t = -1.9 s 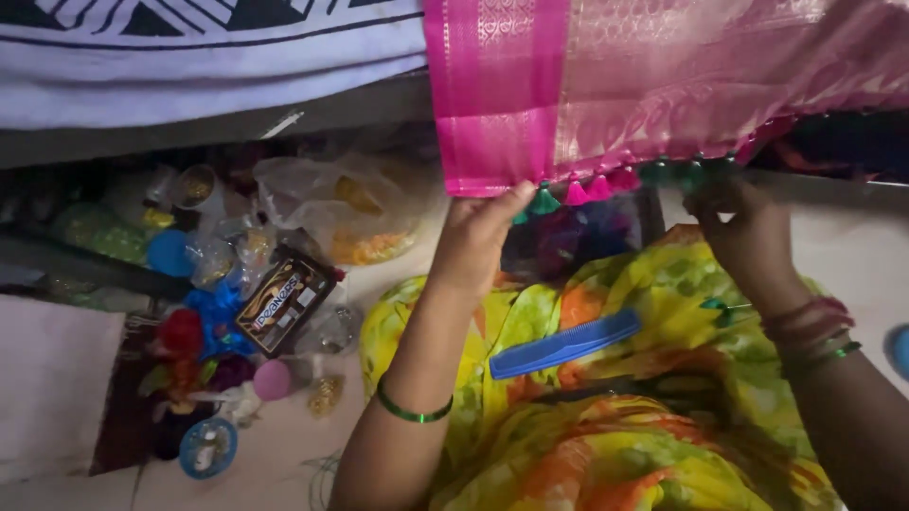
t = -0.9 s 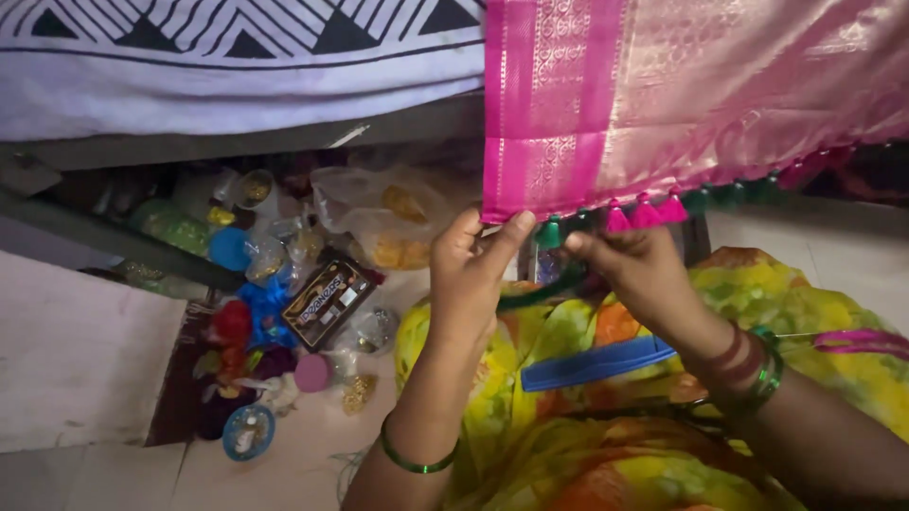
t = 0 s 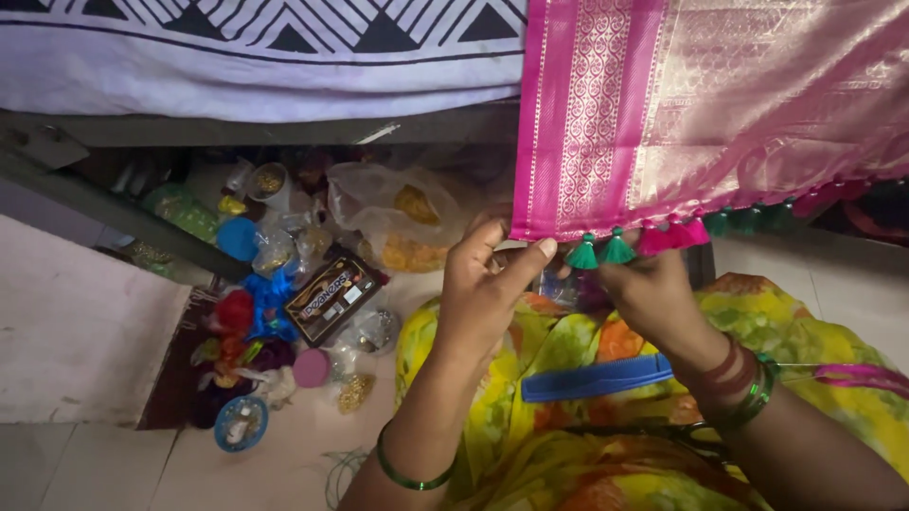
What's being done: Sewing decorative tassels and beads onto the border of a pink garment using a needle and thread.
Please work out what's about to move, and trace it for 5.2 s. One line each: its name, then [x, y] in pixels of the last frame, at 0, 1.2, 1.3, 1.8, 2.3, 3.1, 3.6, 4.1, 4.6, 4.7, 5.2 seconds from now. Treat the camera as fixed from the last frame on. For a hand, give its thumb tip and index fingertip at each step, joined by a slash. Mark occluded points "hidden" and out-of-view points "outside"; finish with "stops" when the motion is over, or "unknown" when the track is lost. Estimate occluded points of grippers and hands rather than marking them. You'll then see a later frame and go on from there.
pink saree with gold pattern: [696, 111] [768, 112] [765, 108] [741, 104] [737, 97] [697, 102] [712, 108] [724, 106] [723, 150] [727, 157] [750, 147]
needle with green thread bundle: hidden [596, 276] [582, 287] [563, 283] [573, 271] [620, 173] [584, 223] [559, 256] [579, 283] [601, 255] [564, 264]
left hand: [552, 241]/[554, 225] [565, 242]/[574, 223] [563, 242]/[572, 224] [556, 229]/[575, 239] [562, 236]/[579, 246] [554, 224]/[574, 228] [552, 258]/[554, 249] [556, 249]/[574, 245] [585, 239]/[581, 233] [592, 235]/[584, 240] [592, 225]/[589, 231]
right hand: [599, 266]/[580, 245] [600, 240]/[608, 218] [595, 236]/[608, 197] [589, 251]/[591, 235] [629, 202]/[641, 202] [750, 58]/[765, 57] [835, 210]/[833, 230] [619, 259]/[582, 267] [595, 251]/[580, 251] [599, 271]/[601, 267] [639, 398]/[604, 365]

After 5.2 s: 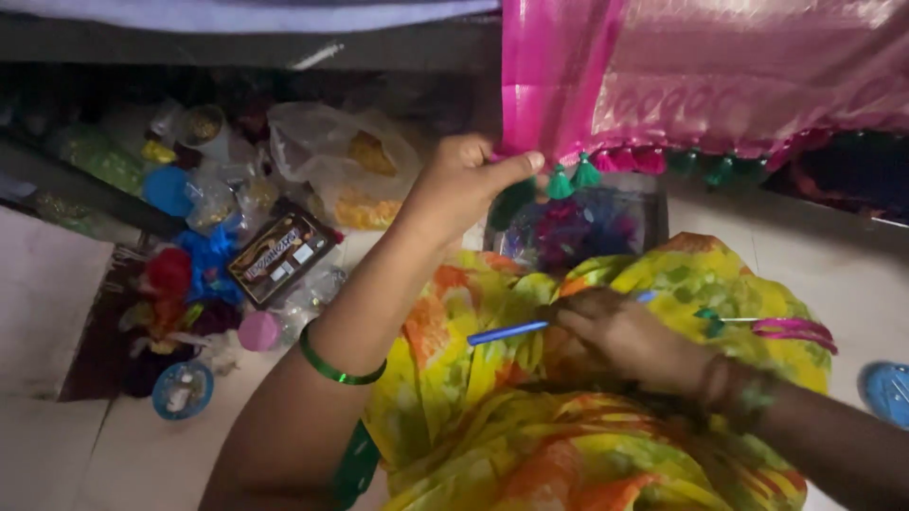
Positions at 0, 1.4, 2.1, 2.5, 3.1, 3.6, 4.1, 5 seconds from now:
pink saree with gold pattern: [689, 78] [691, 13] outside [699, 22] outside outside outside [683, 17]
green tassel: hidden [516, 188] [547, 249] hidden hidden hidden [539, 247] hidden
thin silver thread: hidden outside outside outside hidden hidden hidden [827, 185]
blue comb: [547, 324] [535, 355] stops
left hand: [539, 161]/[537, 170] [522, 202]/[532, 204] [534, 198]/[545, 202] [529, 192]/[537, 186] [533, 183]/[540, 188] [538, 186]/[547, 191] [540, 184]/[550, 199] [526, 169]/[538, 174]
right hand: [583, 340]/[551, 310] [554, 252]/[545, 223] [549, 226]/[538, 245] outside [704, 20]/[707, 31] [696, 7]/[695, 14] [573, 244]/[552, 226] unknown

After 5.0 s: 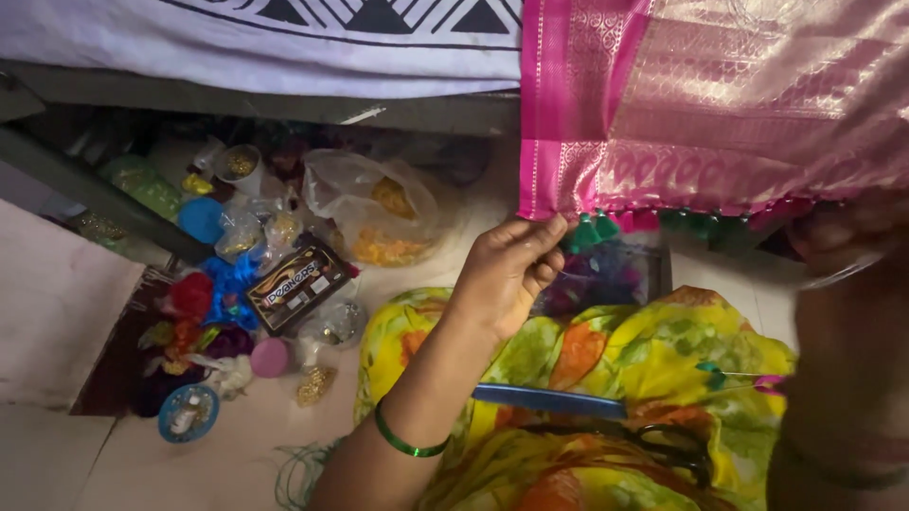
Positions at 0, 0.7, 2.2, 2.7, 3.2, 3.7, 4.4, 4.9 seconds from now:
pink saree with gold pattern: [703, 102] [690, 112] [718, 124] [714, 121] [709, 121] [714, 123] [705, 107] [696, 107]
thin silver thread: [845, 270] [562, 305] hidden [570, 294] [577, 289] [567, 291] hidden hidden
left hand: [551, 223]/[562, 228] [567, 229]/[580, 234] [561, 224]/[571, 229] [566, 223]/[581, 227] [560, 222]/[575, 228] [560, 231]/[565, 240] [531, 246]/[534, 232] [533, 245]/[537, 240]

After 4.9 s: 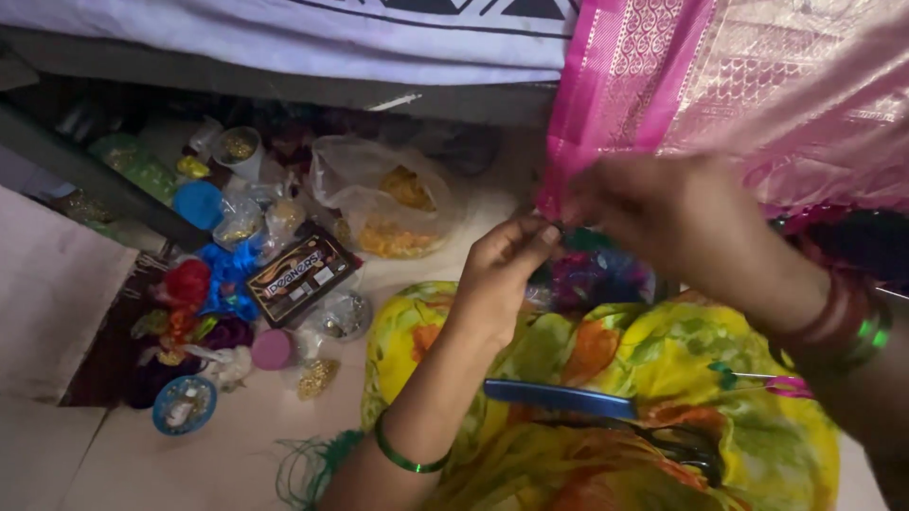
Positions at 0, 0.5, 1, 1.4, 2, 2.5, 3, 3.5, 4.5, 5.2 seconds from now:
pink saree with gold pattern: [724, 97] [724, 105] [730, 102] [726, 110] [738, 103] [733, 109] [721, 112] [719, 111] [718, 113] [727, 116]
green tassel: hidden [553, 234] [556, 237] [558, 239] [552, 239] [547, 239] [564, 250] [557, 229] hidden hidden
left hand: [550, 236]/[554, 230] [552, 240]/[551, 234] [550, 241]/[543, 231] [550, 245]/[550, 236] [553, 243]/[552, 229] [553, 245]/[542, 236] [557, 235]/[546, 234] [563, 245]/[556, 242] [549, 244]/[543, 243] [559, 271]/[558, 260]
right hand: [578, 219]/[573, 198] [613, 263]/[595, 248] [561, 214]/[551, 194] [612, 255]/[598, 241] [566, 212]/[553, 199] [581, 229]/[570, 232] [576, 225]/[569, 235] [574, 226]/[576, 224] [578, 254]/[559, 222] [594, 215]/[593, 200]

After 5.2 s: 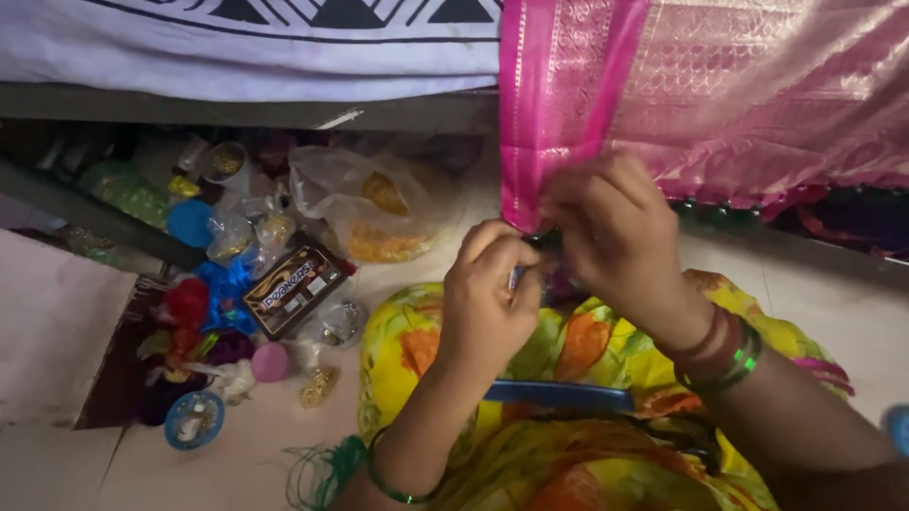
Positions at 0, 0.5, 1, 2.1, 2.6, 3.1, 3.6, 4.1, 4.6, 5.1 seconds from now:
pink saree with gold pattern: [696, 99] [692, 95] [677, 100] [678, 106] [678, 107] [686, 103] [696, 108] [699, 108] [714, 110] [711, 144]
green tassel: hidden hidden hidden [540, 258] [545, 244] hidden hidden hidden [564, 284] [566, 249]
thin silver thread: hidden hidden hidden [538, 261] [544, 259] [551, 257] [560, 254] [568, 266] [555, 267] [562, 252]
left hand: [535, 271]/[533, 259] [519, 261]/[547, 222] [509, 258]/[535, 217] [523, 266]/[513, 270] [545, 267]/[540, 262] [531, 270]/[523, 264] [561, 277]/[556, 273] [562, 279]/[559, 268] [523, 262]/[531, 261] [556, 271]/[552, 268]
right hand: [563, 212]/[559, 198] [558, 264]/[555, 252] [567, 272]/[560, 261] [593, 269]/[579, 252] [568, 252]/[564, 229] [556, 271]/[542, 244] [578, 282]/[579, 256] [593, 272]/[587, 258] [601, 270]/[608, 267] [610, 325]/[599, 313]

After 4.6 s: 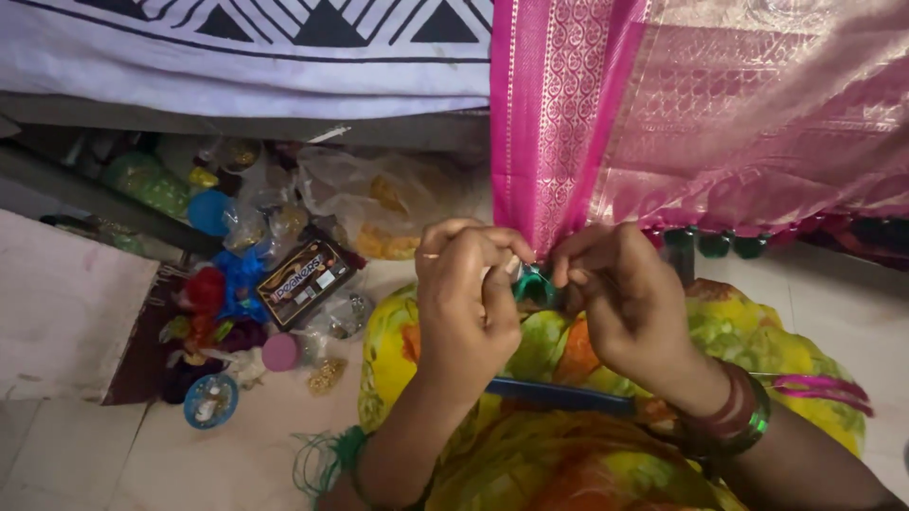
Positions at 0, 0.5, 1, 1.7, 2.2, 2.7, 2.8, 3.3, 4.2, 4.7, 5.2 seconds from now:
pink saree with gold pattern: [689, 114] [686, 149] [686, 149] [686, 149] [686, 149] [686, 149] [683, 146] [700, 126] [702, 135] [703, 134] [697, 129]
green tassel: [533, 287] [535, 253] [535, 253] [535, 253] [508, 237] [505, 236] [503, 233] [514, 214] [511, 222] [511, 225] [518, 236]
thin silver thread: [531, 270] [545, 254] [537, 235] [511, 230] [504, 229] [498, 230] [485, 267] hidden hidden hidden hidden
black-handled scissors: [665, 433] [665, 433] [680, 444] [740, 438] [652, 355] [640, 335] [653, 340] [716, 336] [677, 344] [669, 340] [675, 352]
left hand: [499, 264]/[503, 263] [538, 273]/[534, 269] [512, 252]/[506, 250] [508, 252]/[499, 250] [489, 235]/[485, 237] [485, 228]/[481, 229] [494, 209]/[491, 200] [558, 208]/[556, 192] [552, 221]/[554, 215] [552, 224]/[552, 216] [559, 224]/[552, 213]
right hand: [580, 273]/[585, 270] [592, 328]/[580, 316] [695, 474]/[667, 427] [802, 495]/[762, 457] [702, 437]/[705, 414] [669, 416]/[690, 401] [691, 416]/[708, 396] [730, 408]/[744, 389] [704, 426]/[718, 411] [694, 425]/[709, 411] [713, 435]/[718, 425]

